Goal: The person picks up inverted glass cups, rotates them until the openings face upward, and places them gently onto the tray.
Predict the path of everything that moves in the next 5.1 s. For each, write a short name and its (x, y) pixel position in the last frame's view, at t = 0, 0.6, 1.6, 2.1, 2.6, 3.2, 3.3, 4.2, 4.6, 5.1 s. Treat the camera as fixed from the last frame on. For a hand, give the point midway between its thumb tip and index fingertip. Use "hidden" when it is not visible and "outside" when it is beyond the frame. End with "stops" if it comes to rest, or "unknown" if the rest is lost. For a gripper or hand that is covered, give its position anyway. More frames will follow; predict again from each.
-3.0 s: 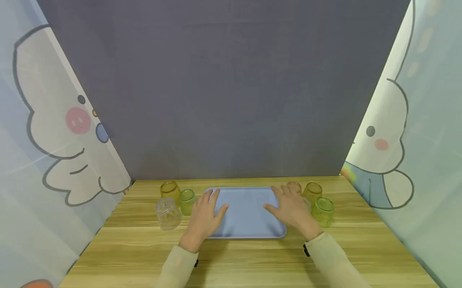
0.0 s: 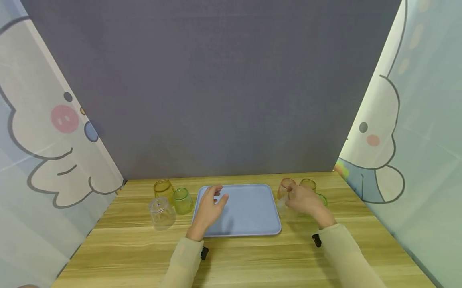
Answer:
clear glass cup: (286, 202) (281, 196) (273, 188) (266, 184) (256, 187) (245, 194) (244, 194) stops
left hand: (225, 194) (225, 192) (230, 190) stops
right hand: (290, 200) (283, 192) (278, 185) (272, 184) (265, 186) (254, 191) (253, 191) (248, 193) stops

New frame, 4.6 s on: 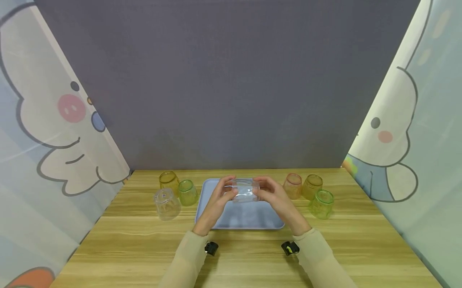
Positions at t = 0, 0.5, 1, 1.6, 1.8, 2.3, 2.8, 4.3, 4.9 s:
clear glass cup: (245, 190) (245, 190) (244, 188) (237, 187) (233, 185) (223, 183) (220, 179) (213, 180) (213, 181)
left hand: (236, 185) (236, 185) (234, 183) (231, 183) (228, 181) (221, 180) (219, 175) (216, 180) (216, 182)
right hand: (253, 188) (253, 187) (254, 187) (260, 196) (264, 198) (276, 202) (285, 200) (311, 192) (319, 193)

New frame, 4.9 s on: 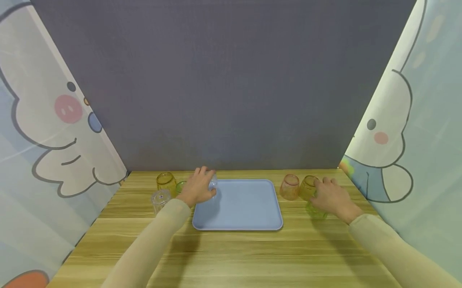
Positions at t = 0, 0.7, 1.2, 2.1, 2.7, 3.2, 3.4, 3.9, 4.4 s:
green glass cup: (317, 206) (317, 205) (317, 205) (317, 205) (317, 205) (316, 205) (316, 205) (314, 205) (308, 203)

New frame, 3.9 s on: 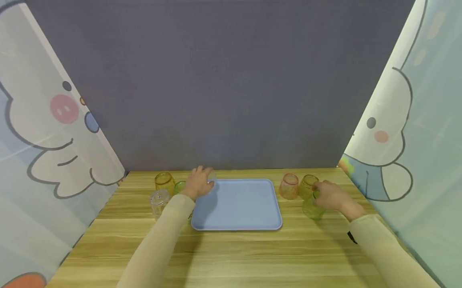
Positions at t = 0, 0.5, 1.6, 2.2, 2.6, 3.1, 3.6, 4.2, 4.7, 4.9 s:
green glass cup: (314, 205) (307, 203) (292, 198) (280, 194) (275, 191) (269, 187) (264, 184) (258, 186) (255, 188) (252, 189)
left hand: (211, 178) (208, 179) (211, 183) (211, 183) (212, 182) (215, 181) (217, 181) (220, 182) (224, 184) (226, 186)
right hand: (318, 200) (314, 199) (297, 194) (289, 191) (286, 188) (280, 185) (275, 184) (269, 185) (264, 187) (262, 188)

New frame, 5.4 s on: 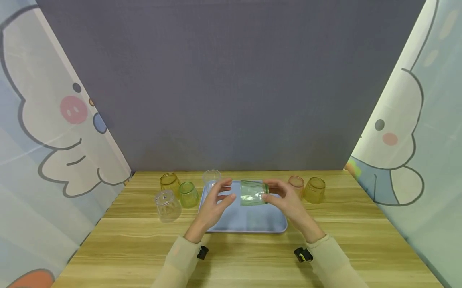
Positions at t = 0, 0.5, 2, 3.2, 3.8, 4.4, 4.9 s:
green glass cup: (253, 193) (251, 195) (246, 197) (240, 195) (233, 193) (227, 193) (224, 193)
left hand: (233, 189) (234, 191) (236, 194) (230, 192) (225, 191) (221, 190) (219, 190)
right hand: (263, 192) (260, 195) (254, 196) (258, 193) (260, 194) (264, 191) (268, 194)

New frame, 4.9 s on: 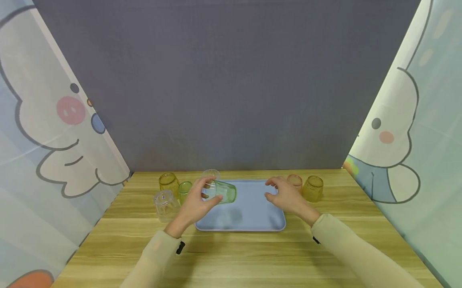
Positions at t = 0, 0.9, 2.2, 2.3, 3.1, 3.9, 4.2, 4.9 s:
green glass cup: (222, 192) (215, 192) (209, 194) stops
left hand: (218, 189) (215, 191) (211, 194) stops
right hand: (266, 193) (273, 190) (281, 184) (282, 184) (284, 184) (289, 180) stops

